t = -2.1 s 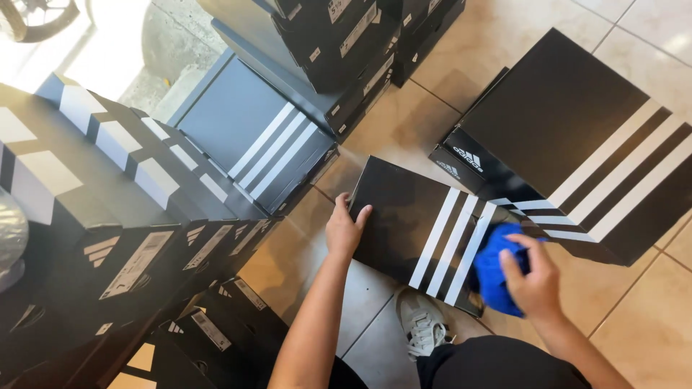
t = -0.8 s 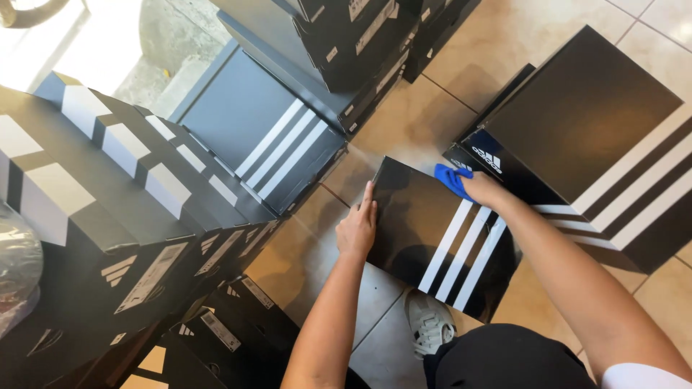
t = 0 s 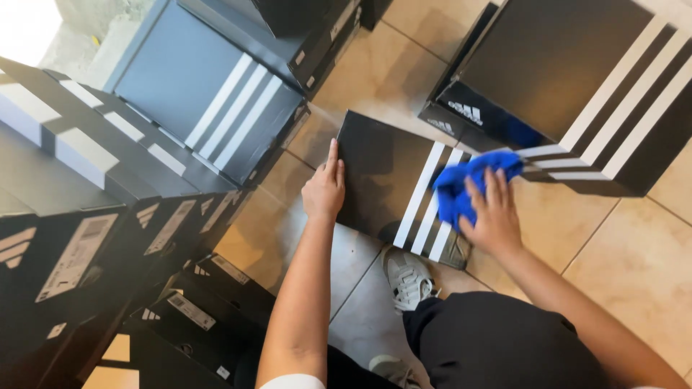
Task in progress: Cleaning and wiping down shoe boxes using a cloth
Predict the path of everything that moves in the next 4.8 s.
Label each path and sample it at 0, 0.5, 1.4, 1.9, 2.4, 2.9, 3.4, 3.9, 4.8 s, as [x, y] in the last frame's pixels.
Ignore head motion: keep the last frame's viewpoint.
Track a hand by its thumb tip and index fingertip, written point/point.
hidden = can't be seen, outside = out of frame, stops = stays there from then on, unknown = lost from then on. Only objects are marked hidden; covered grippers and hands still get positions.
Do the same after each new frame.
blue cloth: [467, 186] [375, 220] [320, 175] [351, 201] [336, 199] [437, 254] [411, 159] [435, 140] [323, 200]
black shoe box with white stripes: [400, 189] [415, 186] [405, 183] [393, 164] [394, 162] [403, 161] [398, 183] [400, 181] [347, 227]
left hand: [340, 165]/[335, 143] [365, 198]/[352, 161] [304, 164]/[309, 157] [329, 222]/[318, 207] [330, 195]/[320, 181] [418, 244]/[419, 246] [409, 214]/[411, 203] [351, 190]/[323, 165] [232, 219]/[203, 203]
right hand: [452, 216]/[457, 180] [382, 241]/[375, 206] [410, 213]/[420, 176] [400, 196]/[418, 163] [402, 192]/[419, 160] [412, 197]/[427, 163] [408, 202]/[426, 152] [439, 151]/[453, 128] [333, 221]/[327, 176]

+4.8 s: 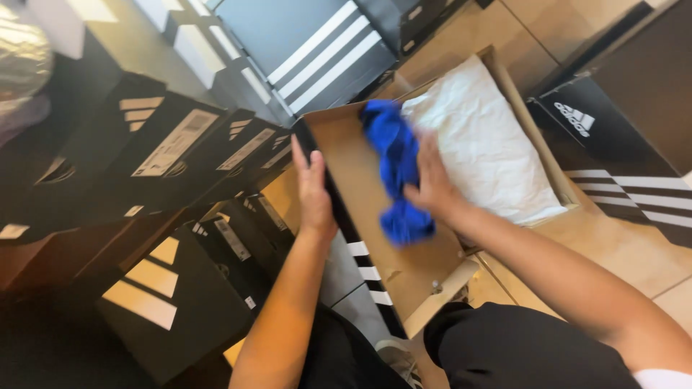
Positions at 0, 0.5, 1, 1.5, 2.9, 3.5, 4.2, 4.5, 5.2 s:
blue cloth: [397, 168] [389, 160] [398, 160] [412, 201] [516, 281] [646, 345] outside outside [656, 223]
black shoe box with white stripes: [432, 194] [427, 187] [432, 193] [437, 192] [477, 173] [508, 140] outside outside [672, 119]
left hand: [322, 153]/[295, 131] [315, 160]/[295, 136] [319, 163]/[297, 138] [316, 165]/[297, 141] [441, 137]/[416, 121] [440, 119]/[403, 85] outside outside [390, 86]/[378, 75]
right hand: [400, 191]/[409, 144] [387, 175]/[386, 144] [396, 175]/[397, 145] [412, 213]/[409, 180] [531, 240]/[527, 241] [670, 284]/[631, 269] outside outside outside

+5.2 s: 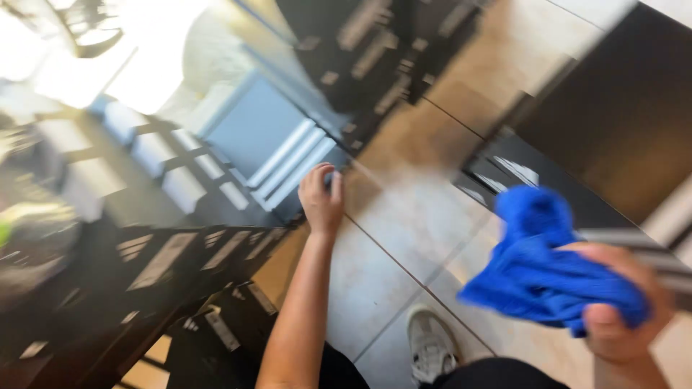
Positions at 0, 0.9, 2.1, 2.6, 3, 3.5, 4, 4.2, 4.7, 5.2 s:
blue cloth: [546, 270] [360, 204] [328, 187] [381, 198] [400, 194] [421, 252] [368, 246] [392, 273] [377, 300] [340, 198]
black shoe box with white stripes: [268, 140] [367, 233] [386, 250] [389, 249] [392, 250] [386, 244] [380, 245] stops
left hand: [340, 177]/[329, 170] [367, 261]/[354, 237] [346, 243]/[328, 227] [345, 240]/[327, 223] [345, 239]/[327, 222] [345, 240]/[327, 223] [403, 292]/[391, 255] [416, 312]/[402, 287] [390, 307]/[360, 299] [360, 196]/[339, 184]
right hand: [592, 305]/[592, 251] [364, 245]/[360, 220] [350, 229]/[330, 192] [379, 231]/[383, 197] [396, 205]/[405, 195] [421, 306]/[408, 258] [411, 251]/[418, 216] [416, 246]/[424, 215] stops

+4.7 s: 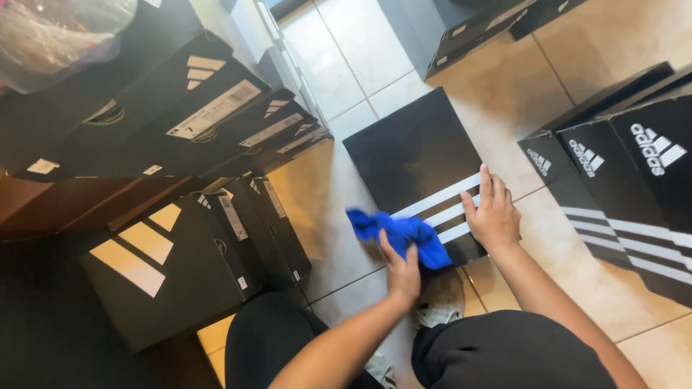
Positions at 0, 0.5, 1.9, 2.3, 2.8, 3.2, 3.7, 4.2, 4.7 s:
blue cloth: [402, 233] [400, 116] [463, 224] [482, 253] [513, 229] [515, 242] [470, 192] [429, 118] [437, 183]
black shoe box with white stripes: [422, 178] [423, 180] [424, 178] [430, 173] [428, 169] [425, 169] [399, 124] [355, 38] [331, 49]
left hand: [415, 244]/[384, 228] [423, 121]/[404, 100] [434, 172]/[428, 144] [435, 165]/[429, 138] [434, 166]/[430, 138] [427, 162]/[423, 136] [401, 155]/[400, 131] [374, 136]/[380, 110] [377, 160]/[377, 118]
right hand: [464, 193]/[485, 165] [465, 192]/[487, 164] [464, 278]/[477, 258] [443, 265]/[444, 254] [485, 244]/[494, 231] [522, 223]/[509, 233] [465, 166]/[477, 172] [427, 88]/[440, 98] [444, 173]/[439, 177]

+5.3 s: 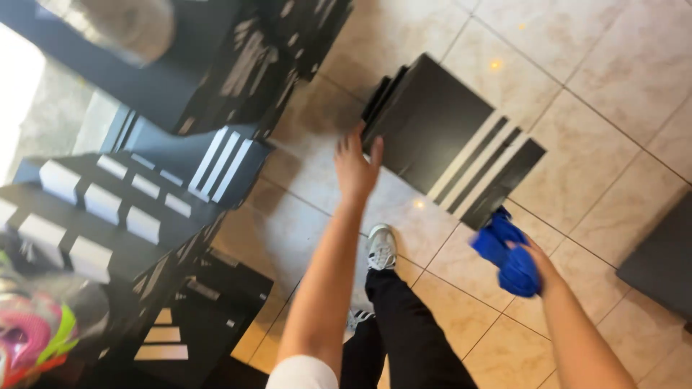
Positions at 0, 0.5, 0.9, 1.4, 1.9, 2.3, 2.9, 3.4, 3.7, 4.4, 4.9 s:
blue cloth: [508, 257] [481, 250] [383, 294] [340, 266] [292, 247] [273, 227] [299, 217] [374, 226] [454, 247] [472, 227] [400, 287]
black shoe box with white stripes: [454, 140] [434, 159] [329, 215] [297, 197] [249, 172] [215, 152] [181, 144] [175, 167] stops
black shoe box with white stripes: [391, 92] [391, 92] [391, 92] [391, 92] [391, 92] [391, 92] [391, 92] [391, 92] [391, 92] [443, 140] [313, 201]
left hand: [382, 145]/[366, 129] [372, 157]/[353, 145] [260, 223]/[247, 204] [227, 202]/[217, 193] [156, 163]/[156, 156] [184, 166]/[159, 142] [229, 164]/[213, 137] [265, 170]/[264, 158] [377, 152]/[373, 134] [380, 144]/[352, 136] [259, 218]/[238, 203]
right hand: [511, 241]/[510, 226] [460, 224]/[466, 223] [367, 270]/[375, 272] [324, 244]/[337, 248] [278, 222]/[292, 225] [262, 206]/[272, 211] [283, 206]/[292, 204] [362, 213]/[369, 208] [451, 231]/[450, 230] [468, 211]/[466, 198] [390, 270]/[391, 242]

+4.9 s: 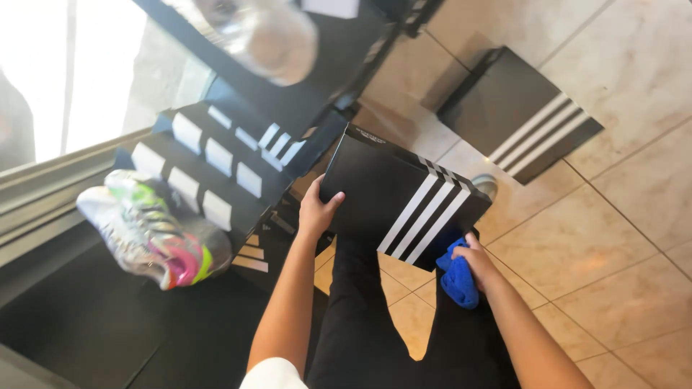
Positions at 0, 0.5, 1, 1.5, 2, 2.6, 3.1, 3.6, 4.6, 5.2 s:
blue cloth: [457, 274] [428, 240] [345, 213] [323, 199] [441, 219] [536, 211] [535, 200] outside outside outside
black shoe box with white stripes: [400, 200] [362, 166] [270, 117] [256, 103] [244, 120] stops
black shoe box with white stripes: [519, 117] [519, 117] [519, 117] [519, 117] [519, 117] [519, 117] [487, 134] [508, 248] [382, 297] [347, 257]
left hand: [344, 193]/[327, 173] [319, 161]/[303, 145] [299, 140]/[271, 115] [296, 139]/[266, 108] [378, 186]/[384, 169] [467, 121]/[458, 108] [477, 107]/[455, 88] [462, 273]/[427, 209] outside/[115, 348] outside/[134, 302]
right hand: [452, 260]/[458, 230] [421, 220]/[430, 204] [341, 190]/[347, 183] [309, 182]/[323, 162] [431, 199]/[437, 186] [544, 191]/[549, 187] [541, 160]/[539, 168] [639, 362]/[613, 339] outside outside

